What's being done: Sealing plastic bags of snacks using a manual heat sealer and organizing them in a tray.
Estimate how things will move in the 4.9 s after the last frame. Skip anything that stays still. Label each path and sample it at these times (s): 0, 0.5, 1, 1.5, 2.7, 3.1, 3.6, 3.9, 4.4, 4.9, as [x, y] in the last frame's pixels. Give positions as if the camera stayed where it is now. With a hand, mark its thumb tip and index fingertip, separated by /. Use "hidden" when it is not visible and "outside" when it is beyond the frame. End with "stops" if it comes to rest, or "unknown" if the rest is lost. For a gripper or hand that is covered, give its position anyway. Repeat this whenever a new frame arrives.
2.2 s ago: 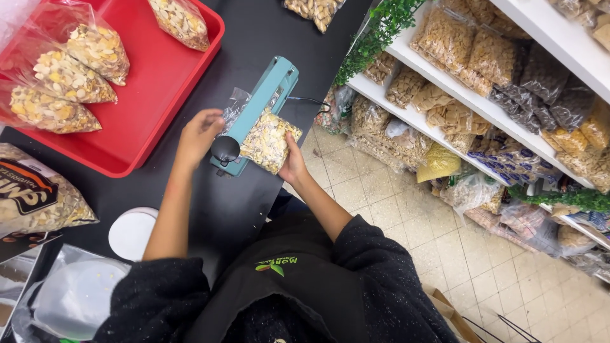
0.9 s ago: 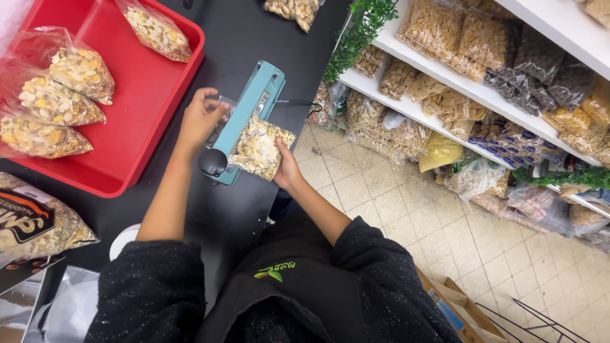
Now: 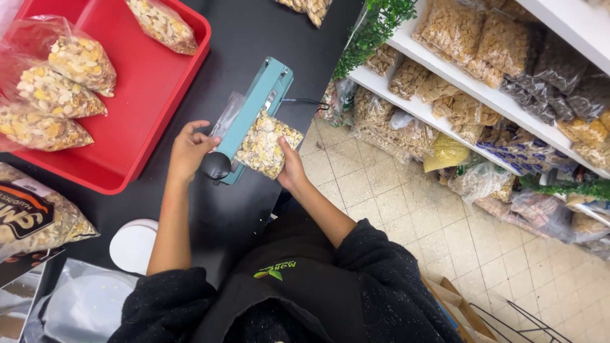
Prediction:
left hand: [219, 140]/[208, 124] [219, 153]/[205, 137] [213, 153]/[197, 141] [244, 144]/[242, 118] [260, 139]/[260, 107] [259, 139]/[261, 108] [260, 138]/[262, 109] [267, 143]/[269, 112] [268, 142]/[263, 109] [247, 134]/[248, 102]
right hand: [280, 136]/[274, 135] [275, 140]/[276, 137] [274, 141]/[274, 135] [274, 139]/[273, 135] [284, 131]/[282, 126] [282, 124]/[284, 117] [278, 134]/[264, 131] [279, 134]/[268, 130] stops

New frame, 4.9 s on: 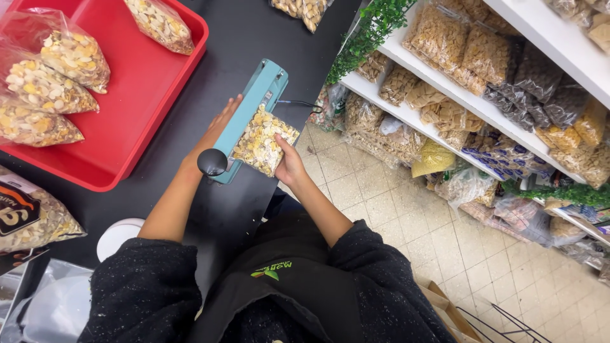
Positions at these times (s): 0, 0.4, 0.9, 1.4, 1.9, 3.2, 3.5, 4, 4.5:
left hand: [247, 130]/[247, 99] [227, 125]/[230, 104] [258, 123]/[251, 91] [234, 115]/[238, 94] [197, 127]/[195, 111] [228, 167]/[233, 149] [225, 166]/[230, 159] stops

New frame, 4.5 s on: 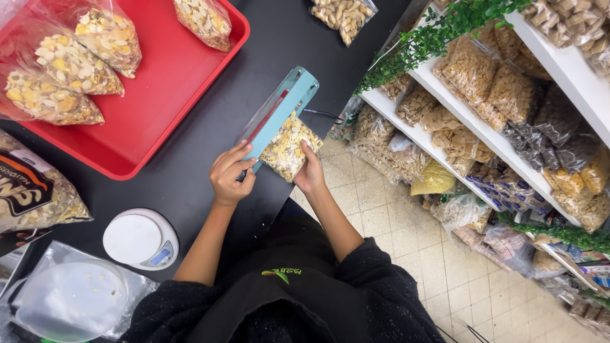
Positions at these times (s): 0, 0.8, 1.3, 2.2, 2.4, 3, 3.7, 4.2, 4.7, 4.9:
clear bag of cereal mix: [288, 146] [288, 145] [287, 141] [286, 144] [286, 143] [286, 159] [241, 210] [179, 156] [159, 6] [172, 12]
left hand: [250, 164]/[256, 161] [252, 164]/[256, 160] [256, 160]/[260, 156] [233, 138]/[229, 124] [232, 137]/[227, 123] [243, 164]/[234, 143] [227, 217]/[219, 208] [187, 154]/[169, 144] outside [164, 5]/outside
right hand: [304, 141]/[292, 137] [304, 140]/[291, 136] [303, 137]/[291, 134] [301, 140]/[291, 136] [301, 140]/[292, 136] [300, 156]/[287, 149] [259, 201]/[246, 194] [285, 195]/[270, 184] [290, 196]/[279, 187] [288, 191]/[278, 184]

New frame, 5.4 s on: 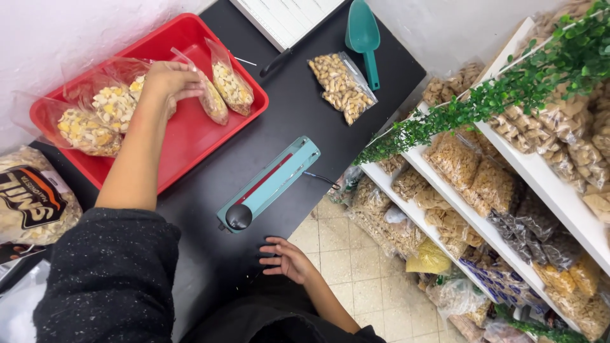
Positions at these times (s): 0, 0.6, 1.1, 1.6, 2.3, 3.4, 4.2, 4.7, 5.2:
clear bag of cereal mix: [208, 93] [209, 102] [209, 104] [207, 108] [204, 100] [211, 111] stops
clear bag of cereal mix: [138, 86] [138, 86] [138, 86] [138, 86] [138, 86] [146, 88] [180, 299] [197, 306] [204, 297]
left hand: [204, 77]/[198, 73] [202, 87]/[198, 81] [199, 93]/[197, 80] [195, 88]/[197, 79] [180, 77]/[176, 62] [125, 80]/[126, 78] outside outside outside/[130, 338]
right hand: [276, 245]/[266, 239] [275, 245]/[265, 239] [281, 239]/[276, 245] [195, 95]/[201, 98] [216, 76]/[220, 78] [321, 202]/[318, 201] [210, 281]/[183, 264] [221, 289]/[201, 263] [229, 289]/[215, 257]

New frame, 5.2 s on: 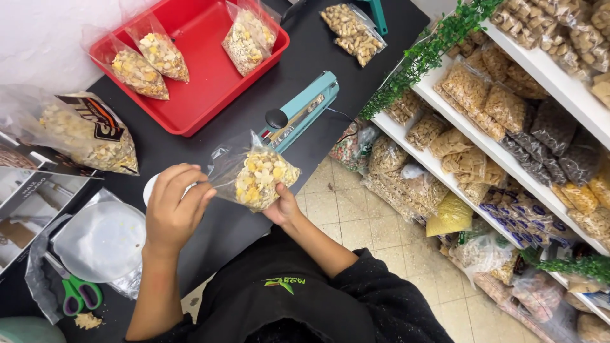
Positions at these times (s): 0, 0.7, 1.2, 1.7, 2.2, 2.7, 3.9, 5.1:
clear bag of cereal mix: [259, 176] [255, 181] [256, 180] [255, 174] [261, 174] [264, 176] [251, 178] [247, 185]
left hand: [213, 188]/[207, 187] [193, 182]/[193, 167] [194, 182]/[195, 172] [201, 173]/[208, 176] [205, 176]/[209, 178] [199, 194]/[191, 180] [232, 180]/[215, 162] [210, 156]/[203, 165]
right hand: [276, 185]/[260, 162] [276, 190]/[264, 165] [281, 186]/[270, 161] [280, 179]/[265, 157] [290, 178]/[269, 160] [287, 178]/[267, 160] [272, 186]/[260, 165] [267, 194]/[260, 169]

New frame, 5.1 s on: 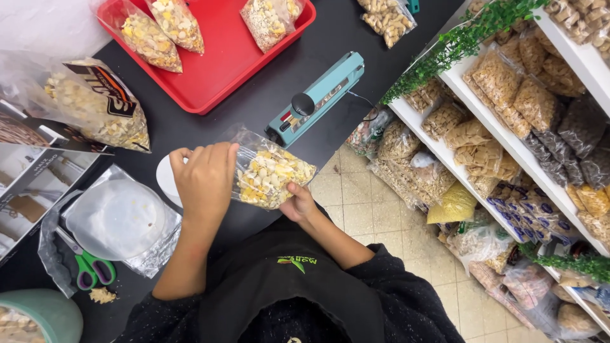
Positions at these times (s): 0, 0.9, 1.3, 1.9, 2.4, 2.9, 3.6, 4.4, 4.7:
clear bag of cereal mix: [269, 174] [272, 174] [278, 173] [291, 176] [294, 156] [332, 116] [331, 115] [335, 111] [335, 110]
left hand: [235, 145]/[228, 154] [250, 163]/[245, 156] [252, 150]/[256, 151] [286, 152]/[295, 151] [273, 123]/[278, 121] [313, 78]/[317, 79] [325, 67]/[326, 69] [326, 73]/[337, 63] [329, 76]/[342, 62]
right hand: [287, 184]/[279, 156] [286, 183]/[280, 156] [292, 182]/[286, 158] [302, 168]/[281, 153] [301, 158]/[294, 151] [342, 116]/[339, 115] [342, 113]/[339, 115] [365, 115]/[338, 114] [362, 114]/[333, 114]

